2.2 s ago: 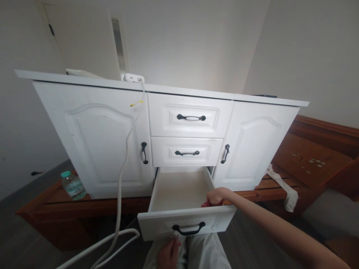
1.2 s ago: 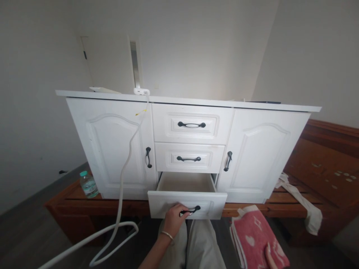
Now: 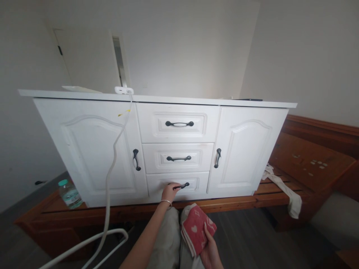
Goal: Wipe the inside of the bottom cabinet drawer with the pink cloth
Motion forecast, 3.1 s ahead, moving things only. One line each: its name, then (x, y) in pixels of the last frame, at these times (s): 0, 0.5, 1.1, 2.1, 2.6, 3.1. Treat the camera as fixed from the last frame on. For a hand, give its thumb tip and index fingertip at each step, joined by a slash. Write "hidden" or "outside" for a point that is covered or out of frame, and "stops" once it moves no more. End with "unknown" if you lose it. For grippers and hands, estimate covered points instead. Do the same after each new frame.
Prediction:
left hand: (180, 186)/(181, 185) (179, 248)/(179, 259) (178, 254)/(180, 259) (181, 186)/(182, 184) (183, 190)/(182, 187) (183, 197)/(183, 195)

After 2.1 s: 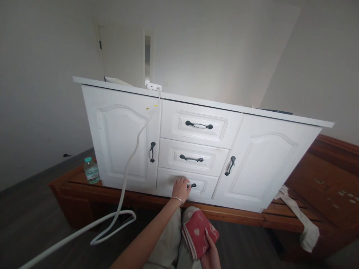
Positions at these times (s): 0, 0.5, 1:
left hand: (189, 186)/(189, 184) (189, 191)/(189, 187) (189, 197)/(189, 195)

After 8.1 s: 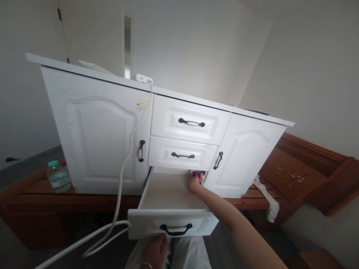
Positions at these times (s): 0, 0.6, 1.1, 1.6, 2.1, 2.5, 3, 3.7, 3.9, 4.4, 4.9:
pink patterned cloth: hidden hidden hidden hidden (191, 227) (190, 227) (203, 225) (216, 224) (212, 213) (190, 211) (190, 215)
white drawer with black handle: (174, 222) (174, 222) (176, 222) (177, 195) (176, 181) stops
left hand: (165, 238)/(167, 238) (163, 241)/(167, 239) (174, 232)/(176, 230) (176, 203)/(179, 199) (178, 183)/(178, 183) (179, 183)/(178, 183) (184, 224)/(183, 224) (198, 249)/(195, 256) outside (172, 246)/(166, 243) (159, 242)/(157, 250)

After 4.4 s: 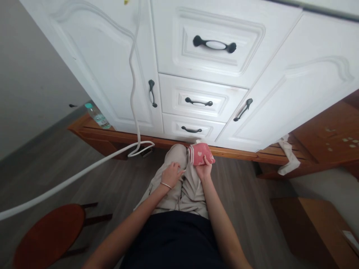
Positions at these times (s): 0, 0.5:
left hand: (184, 173)/(180, 170) (174, 169)/(174, 173)

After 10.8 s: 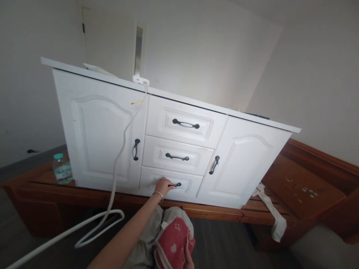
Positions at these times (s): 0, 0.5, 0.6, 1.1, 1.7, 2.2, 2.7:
left hand: (175, 186)/(174, 186) (169, 190)/(171, 188) (161, 203)/(164, 201) (154, 242)/(155, 247) (154, 245)/(155, 249) stops

